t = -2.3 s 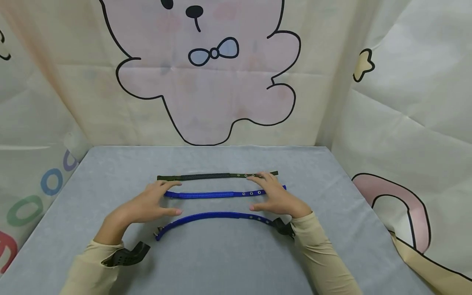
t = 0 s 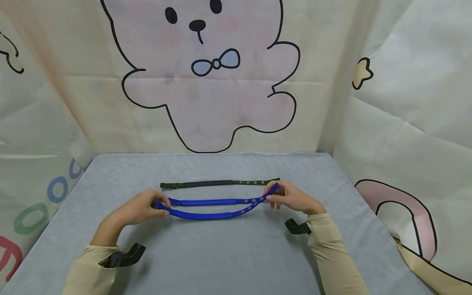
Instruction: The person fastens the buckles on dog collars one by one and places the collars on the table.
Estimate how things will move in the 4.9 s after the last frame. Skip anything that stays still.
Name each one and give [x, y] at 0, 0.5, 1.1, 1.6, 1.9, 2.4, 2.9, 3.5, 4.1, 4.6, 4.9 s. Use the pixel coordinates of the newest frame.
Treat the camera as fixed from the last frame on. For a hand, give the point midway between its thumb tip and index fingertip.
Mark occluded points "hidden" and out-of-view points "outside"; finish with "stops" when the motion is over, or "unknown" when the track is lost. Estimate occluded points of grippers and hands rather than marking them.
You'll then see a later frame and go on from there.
blue dog collar: [216, 216] [217, 216] [219, 215] [214, 220] [212, 223] stops
left hand: [172, 214] [180, 200] [187, 187] [183, 179] [188, 182] [195, 187] [199, 190] [203, 193] [207, 195] stops
right hand: [269, 199] [259, 194] [255, 194] [249, 196] [244, 194] [238, 191] [234, 198] [233, 205] stops

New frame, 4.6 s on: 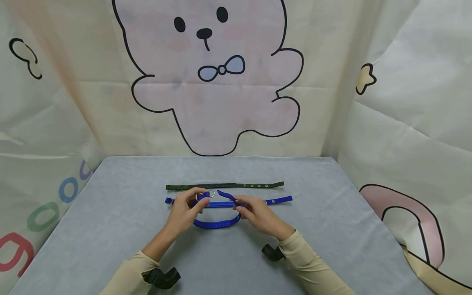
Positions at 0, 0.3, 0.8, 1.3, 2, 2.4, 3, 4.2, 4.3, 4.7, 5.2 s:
blue dog collar: [215, 225] [215, 224] [216, 224] [214, 230] [212, 230] [213, 230] [214, 231] [213, 231] [213, 232] [211, 231] [210, 236]
left hand: [212, 197] [213, 197] [214, 198] [214, 200] [217, 200] [226, 212] [227, 217] [227, 217] [226, 216] [223, 212] [224, 209]
right hand: [237, 205] [236, 206] [234, 209] [231, 208] [228, 207] [226, 208] [225, 213] [229, 212] [229, 211] [230, 209] [235, 201]

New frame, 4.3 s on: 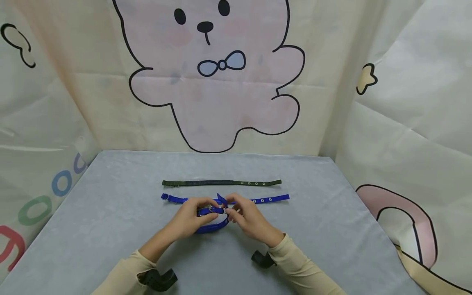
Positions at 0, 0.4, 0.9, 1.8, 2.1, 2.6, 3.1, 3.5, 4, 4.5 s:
left hand: [222, 213] [220, 209] [221, 206] [219, 208] [220, 208] [219, 207] [218, 206] [217, 205] [216, 205] [219, 201]
right hand: [226, 208] [227, 206] [232, 199] [229, 203] [231, 203] [229, 202] [227, 203] stops

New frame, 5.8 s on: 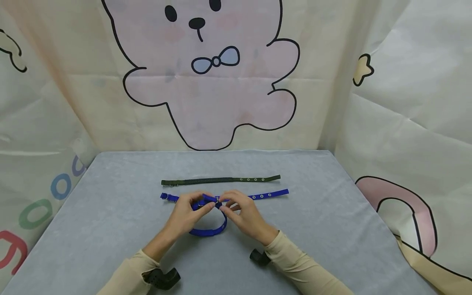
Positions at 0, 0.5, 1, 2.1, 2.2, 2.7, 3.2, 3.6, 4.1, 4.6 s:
left hand: [218, 203] [220, 207] [217, 207] [225, 211] [226, 213] [222, 208] stops
right hand: [222, 206] [219, 205] [218, 205] [221, 206] [221, 206] [227, 194] [233, 189] [231, 191] [227, 196] [225, 197]

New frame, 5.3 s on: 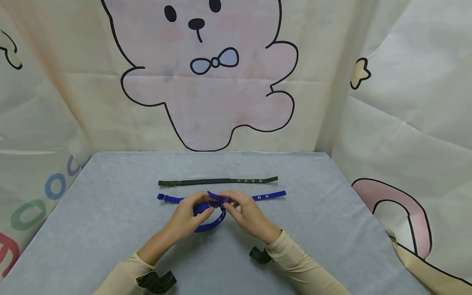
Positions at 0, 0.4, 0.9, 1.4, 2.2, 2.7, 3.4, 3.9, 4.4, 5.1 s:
blue dog collar: [204, 228] [203, 230] [202, 237] [204, 226] [204, 231] [204, 232] [203, 231] stops

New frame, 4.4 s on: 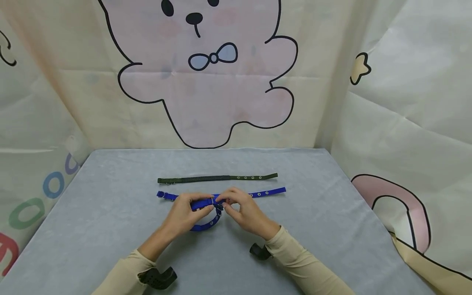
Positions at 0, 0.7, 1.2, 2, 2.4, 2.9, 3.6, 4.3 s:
blue dog collar: [200, 227] [200, 226] [202, 226] [213, 224] [216, 225] [211, 225] [195, 228] [176, 240]
left hand: [217, 204] [218, 202] [214, 197] [208, 191] [210, 195] [204, 194] [188, 197] [171, 208]
right hand: [221, 204] [219, 206] [219, 201] [228, 190] [231, 189] [229, 192] [214, 197] [194, 212]

